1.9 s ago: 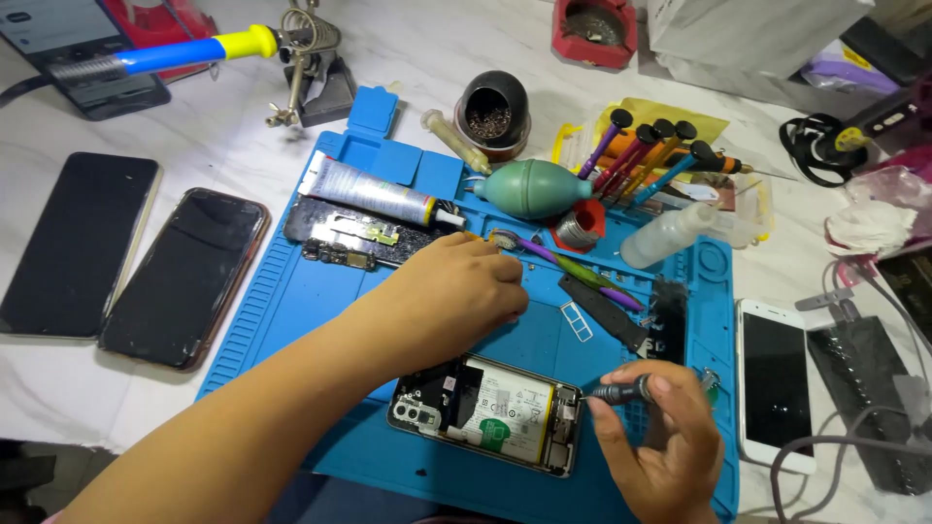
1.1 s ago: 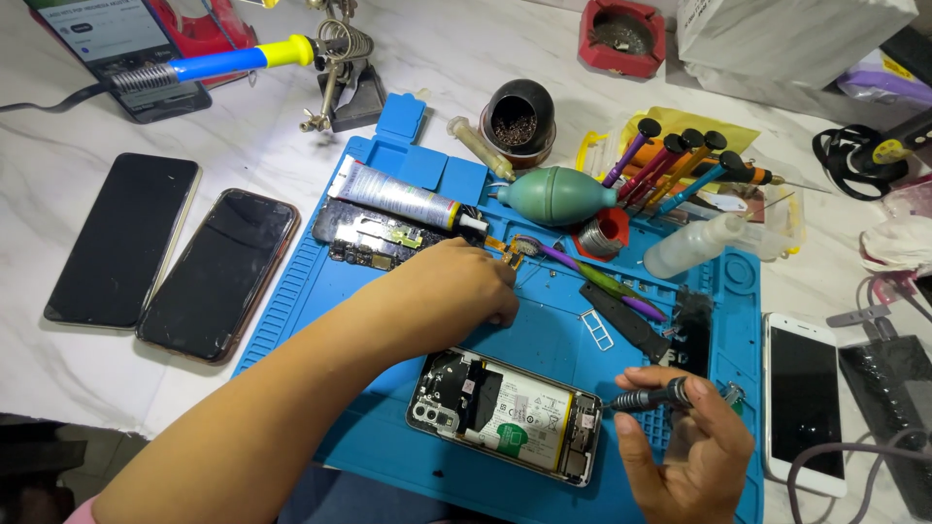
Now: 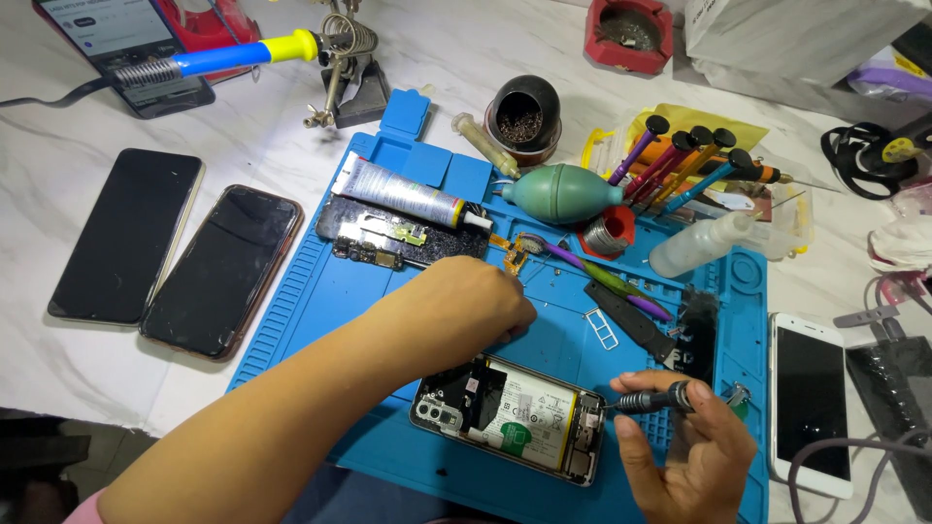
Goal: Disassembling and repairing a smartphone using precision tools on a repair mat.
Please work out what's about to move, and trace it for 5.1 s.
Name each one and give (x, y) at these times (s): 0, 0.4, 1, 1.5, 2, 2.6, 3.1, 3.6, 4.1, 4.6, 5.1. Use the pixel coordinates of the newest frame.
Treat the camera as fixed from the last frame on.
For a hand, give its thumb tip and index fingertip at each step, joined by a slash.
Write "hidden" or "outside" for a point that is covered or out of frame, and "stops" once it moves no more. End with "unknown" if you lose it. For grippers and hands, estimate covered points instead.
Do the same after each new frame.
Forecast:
left hand: (468, 319)/(491, 335) (481, 324)/(495, 337) (477, 303)/(502, 312) (452, 316)/(477, 329) (509, 328)/(519, 337) (537, 340)/(567, 342) (550, 379)/(538, 365) (523, 353)/(546, 372) (525, 346)/(532, 362) (524, 348)/(528, 365) (516, 345)/(515, 364)

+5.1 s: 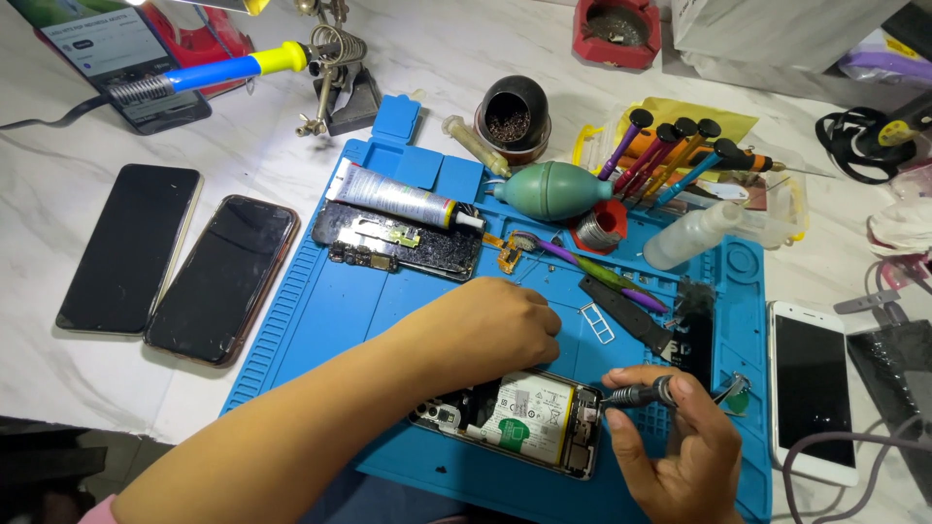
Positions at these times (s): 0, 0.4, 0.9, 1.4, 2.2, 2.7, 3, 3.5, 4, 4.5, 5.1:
black precision screwdriver: (636, 394) (635, 393) (637, 393) (636, 393) (638, 393) (639, 393) (646, 391) (641, 388) (623, 355) (611, 361) (623, 409)
left hand: (512, 342)/(511, 360) (536, 339)/(565, 349) (526, 330)/(542, 326) (535, 342)/(547, 351) (530, 353)/(536, 359) (508, 336)/(529, 326) (386, 279)/(378, 298) (316, 298)/(315, 308) (300, 314)/(322, 320) (314, 297)/(323, 307) (303, 293)/(295, 314)
right hand: (616, 416)/(674, 378) (613, 416)/(672, 378) (614, 416)/(675, 377) (613, 416)/(674, 376) (616, 415)/(674, 369) (618, 415)/(679, 367) (623, 405)/(679, 360) (618, 404)/(663, 349) (607, 377)/(650, 323) (596, 378)/(637, 325) (652, 359)/(591, 368)

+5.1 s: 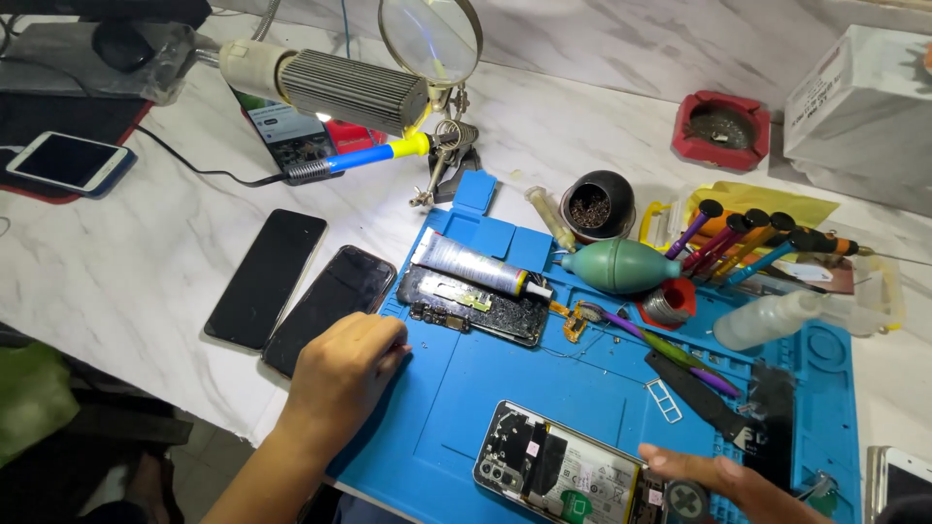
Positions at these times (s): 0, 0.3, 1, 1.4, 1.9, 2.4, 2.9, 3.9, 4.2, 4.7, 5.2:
black precision screwdriver: (686, 504) (778, 438) (730, 409) (728, 401) (751, 408) (748, 402) (735, 412) (730, 410) (721, 411) (710, 399) (708, 411)
small dark charging-port board: (440, 319) (440, 319) (451, 321) (452, 322) (460, 306) (468, 291) stops
left hand: (398, 337)/(391, 355) (439, 348)/(423, 361) (449, 298)/(442, 289) (436, 325)/(443, 315) (461, 294)/(457, 291) outside outside outside (469, 368)/(479, 373) (411, 339)/(413, 346) (628, 484)/(614, 463)
right hand: (721, 454)/(653, 452) (789, 437)/(739, 406) (695, 429)/(770, 356) (689, 425)/(769, 366) (704, 426)/(780, 377) (698, 420)/(772, 381) (681, 427)/(764, 391) (691, 426)/(757, 377) (683, 433)/(743, 379) (678, 419)/(743, 366) (673, 430)/(732, 381)

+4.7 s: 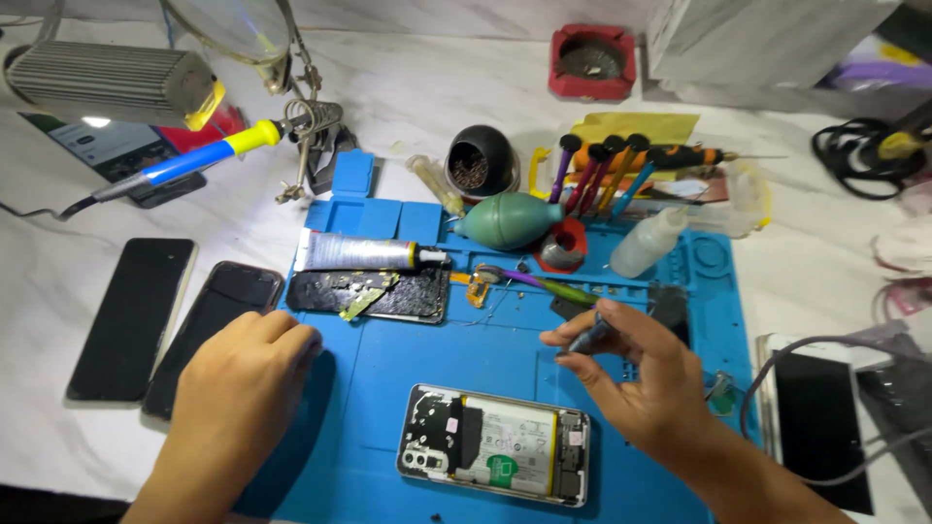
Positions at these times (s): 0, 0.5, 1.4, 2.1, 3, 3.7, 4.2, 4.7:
black precision screwdriver: (587, 338) (586, 351) (576, 349) (604, 340) (573, 349) (572, 352) (572, 355) (589, 345)
opened smartphone with exposed battery: (494, 445) (494, 445) (494, 445) (494, 380) stops
left hand: (299, 348)/(303, 355) (538, 438)/(523, 420) (524, 450)/(546, 419) (488, 437)/(536, 336) (495, 423)/(502, 345) (491, 433)/(510, 341) (484, 441)/(500, 349) (487, 380)/(476, 363)
right hand: (567, 364)/(604, 299) (564, 376)/(597, 316) (561, 374)/(590, 317) (580, 368)/(645, 309) (558, 370)/(584, 309) (556, 377)/(583, 320) (561, 378)/(584, 315) (573, 368)/(609, 311)

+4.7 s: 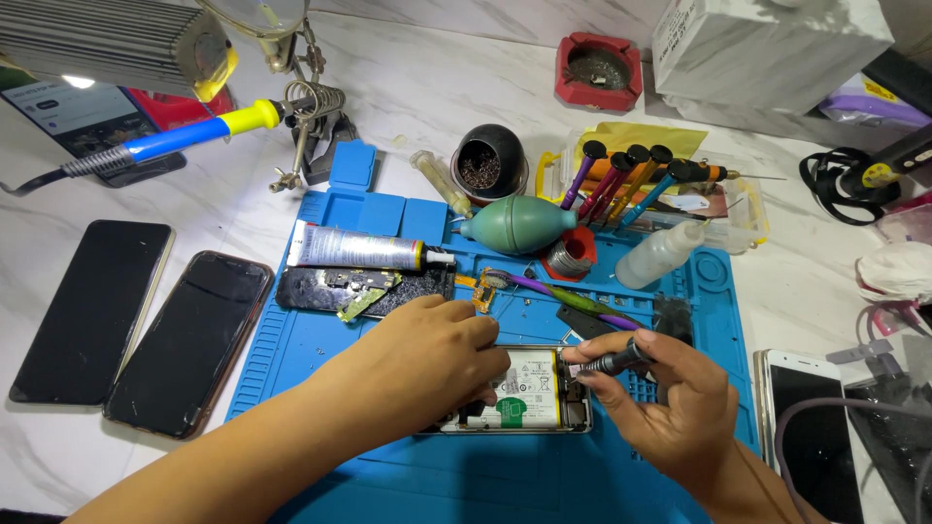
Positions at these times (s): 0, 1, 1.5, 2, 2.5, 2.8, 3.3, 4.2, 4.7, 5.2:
black precision screwdriver: (612, 361) (590, 398) (588, 398) (586, 401) (587, 403) (586, 403) (580, 412) (591, 407) (583, 413) (584, 418)
left hand: (493, 392)/(483, 374) (530, 440)/(560, 436) (536, 449)/(564, 432) (534, 458)/(553, 446) (536, 457)/(558, 444) (541, 455)/(560, 447) (538, 453)/(568, 438) (538, 458)/(558, 451) stops
right hand: (591, 383)/(638, 326) (571, 426)/(589, 371) (573, 424)/(591, 370) (570, 429)/(588, 375) (569, 432)/(593, 375) (570, 433)/(591, 378) (576, 430)/(582, 388) (597, 433)/(601, 384) (587, 426)/(580, 397) (593, 430)/(586, 399)

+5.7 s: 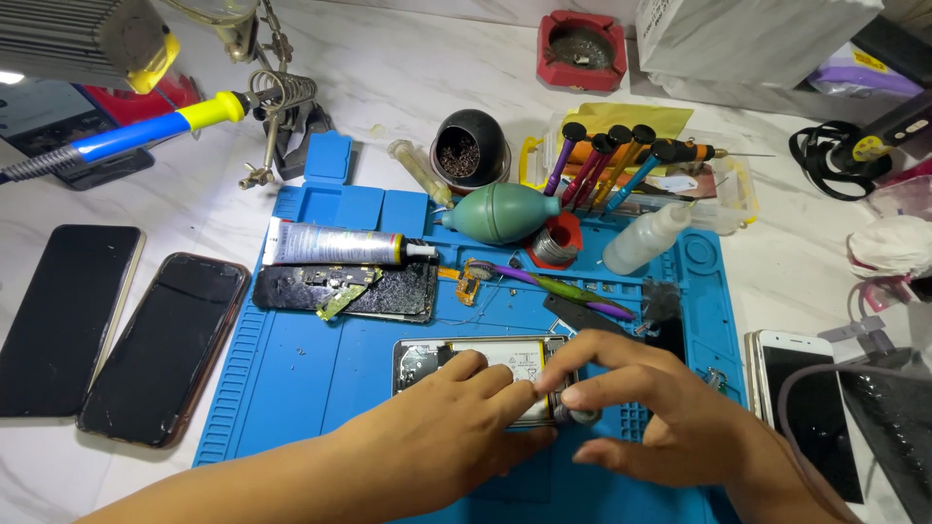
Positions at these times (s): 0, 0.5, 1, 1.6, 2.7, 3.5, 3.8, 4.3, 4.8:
black precision screwdriver: (572, 409) (571, 393) (569, 405) (579, 444) (573, 441) (568, 438) (563, 443) (574, 422) (581, 425)
left hand: (516, 459)/(546, 440) (516, 455)/(552, 438) (529, 449)/(531, 444) (574, 443)/(566, 424) (563, 444)/(567, 415) (567, 449)/(599, 418) (578, 492)/(567, 423) (551, 435)/(573, 440) (568, 464)/(570, 401)
right hand: (580, 452)/(568, 398) (568, 434)/(571, 367) (559, 446)/(573, 388) (574, 472)/(566, 460) (567, 466)/(556, 453) (559, 460)/(552, 448) (552, 475)/(543, 452) (556, 439)/(552, 427) (573, 451)/(558, 423)

